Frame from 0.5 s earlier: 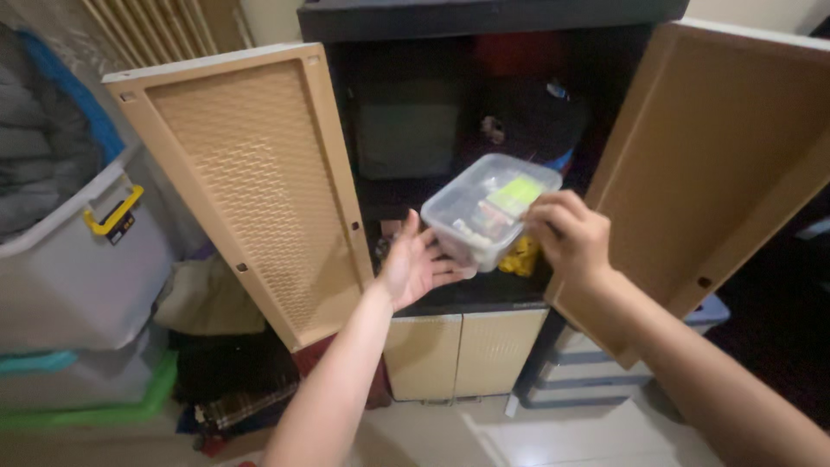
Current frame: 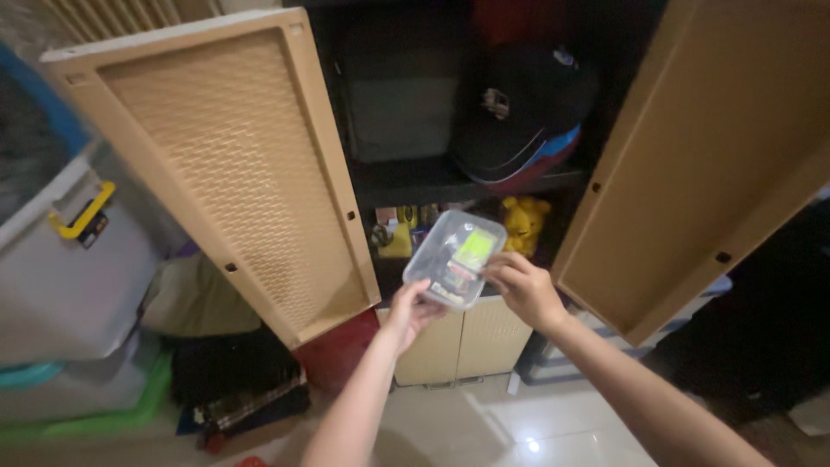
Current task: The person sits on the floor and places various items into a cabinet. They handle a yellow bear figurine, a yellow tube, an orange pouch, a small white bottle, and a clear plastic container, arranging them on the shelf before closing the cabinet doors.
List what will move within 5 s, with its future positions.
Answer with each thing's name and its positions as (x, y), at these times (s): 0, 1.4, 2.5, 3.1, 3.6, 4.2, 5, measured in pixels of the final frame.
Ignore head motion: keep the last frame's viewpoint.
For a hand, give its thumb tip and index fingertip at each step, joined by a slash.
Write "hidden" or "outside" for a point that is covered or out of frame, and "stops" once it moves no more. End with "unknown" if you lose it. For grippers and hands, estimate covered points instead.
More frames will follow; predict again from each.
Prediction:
clear plastic container with lid: (455, 258) (402, 278) (425, 273) (423, 248) (421, 252) (434, 249) (434, 249)
left hand: (425, 281)/(429, 279) (390, 298)/(393, 298) (413, 291)/(413, 294) (420, 256)/(414, 254) (413, 262)/(412, 257) (409, 267)/(399, 265) (412, 230)/(405, 221)
right hand: (491, 279)/(486, 271) (416, 244)/(424, 237) (440, 224)/(443, 220) (439, 233)/(445, 221) (421, 233)/(428, 237) (428, 236)/(432, 228) (474, 217)/(474, 202)

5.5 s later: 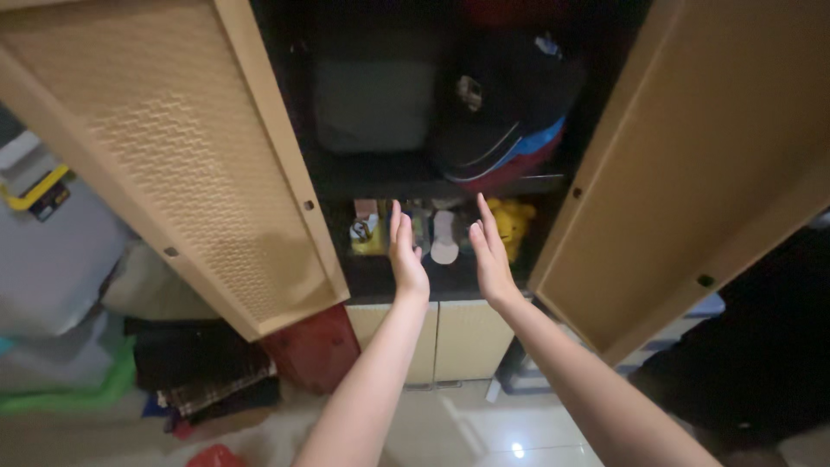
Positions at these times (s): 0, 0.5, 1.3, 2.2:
left hand: (401, 219)/(394, 201) (409, 256)/(399, 228) (366, 318)/(363, 269) (287, 365)/(313, 314)
right hand: (474, 227)/(482, 197) (542, 264)/(543, 221) (629, 327)/(618, 261) (706, 394)/(658, 330)

